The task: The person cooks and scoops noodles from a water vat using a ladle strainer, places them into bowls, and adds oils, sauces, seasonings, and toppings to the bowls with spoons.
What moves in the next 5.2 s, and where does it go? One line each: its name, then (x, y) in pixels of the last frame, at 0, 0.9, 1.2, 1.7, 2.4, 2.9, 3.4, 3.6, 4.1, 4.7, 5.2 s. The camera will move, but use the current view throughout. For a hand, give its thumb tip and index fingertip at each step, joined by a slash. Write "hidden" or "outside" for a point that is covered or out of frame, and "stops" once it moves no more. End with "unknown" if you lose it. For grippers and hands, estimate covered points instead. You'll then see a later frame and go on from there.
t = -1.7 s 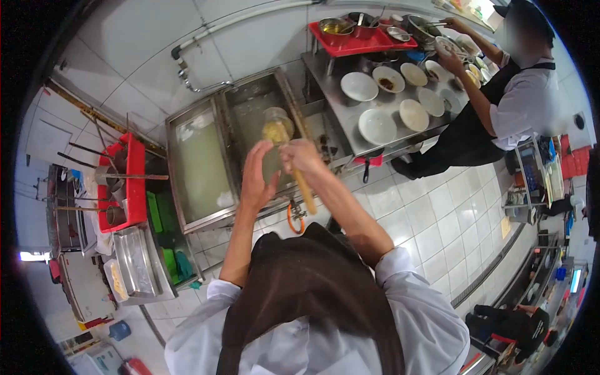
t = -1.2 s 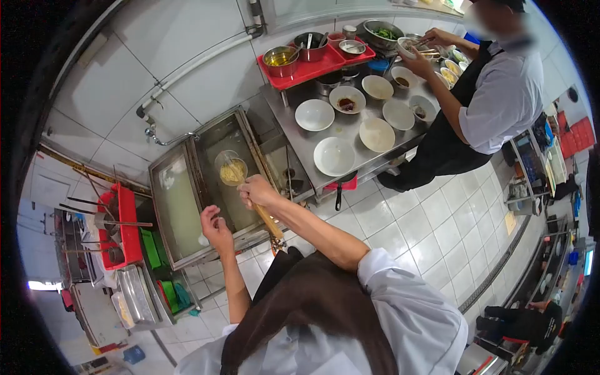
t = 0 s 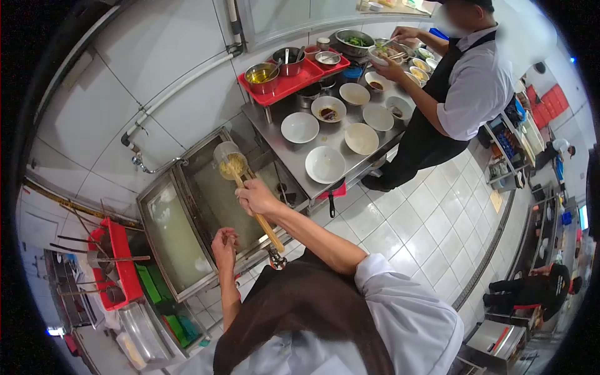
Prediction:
noodle strainer with wooden handle: (239, 180) (223, 199) (244, 162) (365, 91) (388, 74) (383, 74) (381, 77) (381, 72) (378, 70) (188, 220) (100, 297)
portion of yellow noodles: (232, 167) (214, 191) (231, 159) (354, 90) (374, 76) (383, 70) (379, 79) stops
left hand: (231, 237)/(232, 231) (230, 203)/(235, 199) (240, 192)/(248, 193) (243, 193)/(248, 193) (254, 204)/(257, 204) (260, 212)/(261, 212) (260, 212)/(262, 213) (261, 214)/(263, 215) (251, 223)/(253, 221) (218, 285)/(220, 284) (233, 344)/(234, 342)
right hand: (236, 191)/(240, 198) (242, 226)/(248, 236) (273, 199)/(276, 209) (370, 123)/(369, 130) (380, 98)/(378, 103) (375, 95)/(374, 99) (371, 97)/(371, 101) (371, 95)/(371, 98) (367, 101)/(365, 106) (273, 229)/(279, 231) (108, 293)/(112, 296)

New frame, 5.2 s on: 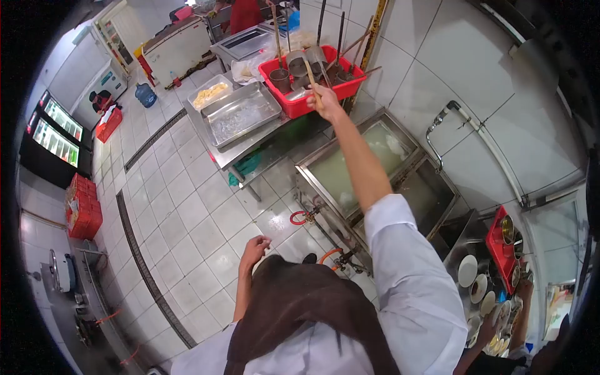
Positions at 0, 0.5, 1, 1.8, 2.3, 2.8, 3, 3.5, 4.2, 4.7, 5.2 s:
metal fork: hidden hidden hidden hidden hidden (430, 361) outside outside (508, 341) (511, 321) (506, 321)
left hand: (270, 241)/(271, 241) (279, 238)/(280, 239) (306, 240)/(300, 243) (359, 289)/(356, 289) (350, 293)/(346, 289) (383, 311)/(381, 309) (391, 341)/(389, 338) outside (482, 368)/(483, 363) (493, 350)/(492, 344) (489, 352)/(487, 347)
right hand: (314, 88)/(311, 92) (313, 228)/(308, 229) (407, 303)/(405, 305) (476, 287)/(476, 290) (497, 276)/(497, 276) (428, 366)/(426, 364) outside outside (509, 343)/(508, 343) (513, 322)/(511, 322) (509, 320)/(509, 319)

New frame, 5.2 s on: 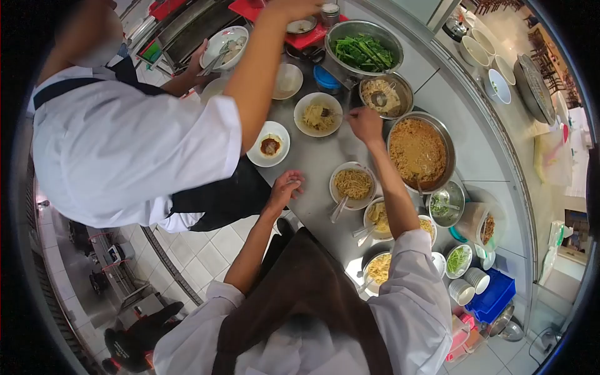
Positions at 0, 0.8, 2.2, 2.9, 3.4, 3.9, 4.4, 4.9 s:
metal fork: (336, 114) (331, 116) (323, 124) (318, 111) (321, 107) (322, 98) (325, 106) (322, 117)
portion of yellow noodles: (318, 116) (315, 114) (309, 114) (310, 110) (305, 107) (305, 104) (307, 107) (308, 111)
left hand: (299, 181)/(301, 173) (293, 144)/(293, 134) (285, 110)/(287, 108) (285, 115)/(287, 109) (279, 114)/(282, 108) (275, 117)/(279, 111) (273, 120)/(277, 113) (273, 125)/(277, 116)
right hand: (350, 116)/(352, 118) (337, 119)/(338, 120) (338, 124)/(337, 122) (330, 115)/(332, 116) (335, 113)/(335, 114) (337, 106)/(337, 105) (337, 113)/(337, 111) (333, 122)/(334, 120)

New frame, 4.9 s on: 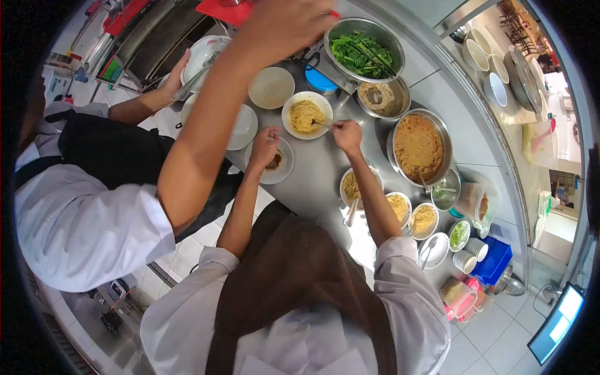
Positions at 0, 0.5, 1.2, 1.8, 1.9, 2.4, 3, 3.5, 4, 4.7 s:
cream mixing bowl with sauce: (307, 115) (307, 115) (307, 115) (307, 115) (307, 115) (307, 115) (306, 114) (307, 115) (316, 120) (327, 129)
metal fork: (322, 124) (318, 120) (316, 118) (326, 109) (321, 116) (331, 111) (324, 115) (328, 115) (334, 126) (339, 140)
left hand: (274, 140)/(277, 129) (274, 146)/(276, 137) (268, 132)/(271, 126) (270, 126)/(274, 119) (271, 126)/(275, 120) (265, 132)/(269, 124) (281, 120)/(285, 106) (278, 120)/(279, 104) (285, 119)/(287, 106) (300, 125)/(305, 109)
right hand: (336, 127)/(335, 125) (330, 126)/(331, 127) (331, 123)/(332, 124) (347, 118)/(346, 117) (335, 121)/(335, 121) (347, 115)/(345, 111) (335, 125)/(334, 121) (343, 126)/(342, 123) (335, 135)/(336, 137) (344, 150)/(344, 148)

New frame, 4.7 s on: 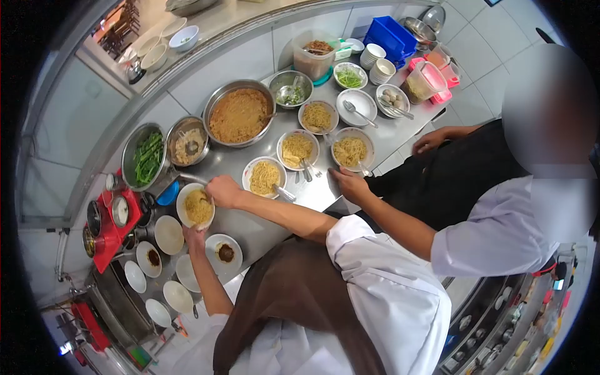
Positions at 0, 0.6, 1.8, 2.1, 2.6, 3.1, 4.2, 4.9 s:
cream mixing bowl with sauce: (195, 206) (289, 105) (359, 82) (359, 82) (359, 80) (361, 79) (363, 74) (359, 72)
metal fork: (205, 198) (315, 95) (366, 101) (374, 90) (374, 79) (371, 80) (366, 82) (356, 83)
portion of yellow noodles: (197, 206) (282, 108) (354, 104) (355, 109) stops
left hand: (198, 223)/(188, 214) (281, 126)/(269, 101) (350, 91)/(345, 78) (348, 85)/(344, 72) (344, 85)/(345, 71) (348, 89)/(343, 73) (350, 70)/(352, 71) (345, 73)/(345, 70)
right hand: (214, 195)/(214, 195) (325, 86)/(324, 84) (373, 108)/(369, 103) (385, 102)/(382, 96) (383, 89)/(381, 82) (385, 94)/(384, 91) (384, 97)/(381, 89) (360, 106)/(358, 99)

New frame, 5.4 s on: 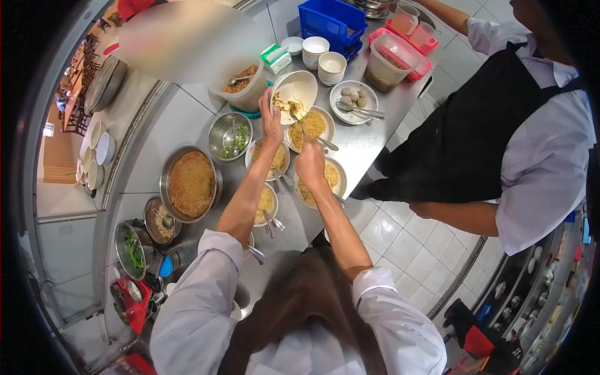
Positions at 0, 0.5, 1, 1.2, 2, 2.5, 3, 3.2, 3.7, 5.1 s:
cream mixing bowl with sauce: (293, 97) (299, 107) (303, 111) (300, 111) (291, 146) (203, 268) (193, 268) stops
metal fork: (299, 122) hidden hidden hidden (326, 156) (216, 266) (195, 269) (195, 264) stops
left hand: (277, 104)/(270, 89) (283, 111)/(280, 95) (283, 105)/(285, 91) (283, 108)/(280, 97) (288, 145)/(278, 138) (195, 273)/(198, 269) (186, 271)/(188, 270) (184, 273)/(188, 272) (206, 330)/(206, 321) (129, 322)/(125, 316)
right hand: (306, 152)/(305, 139) (316, 138)/(318, 141) (331, 130)/(332, 129) (329, 137)/(328, 135) (340, 162)/(340, 156) (233, 271)/(232, 269) (199, 263)/(200, 261) (199, 257)/(200, 254) (222, 294)/(221, 288) (127, 317)/(131, 313)

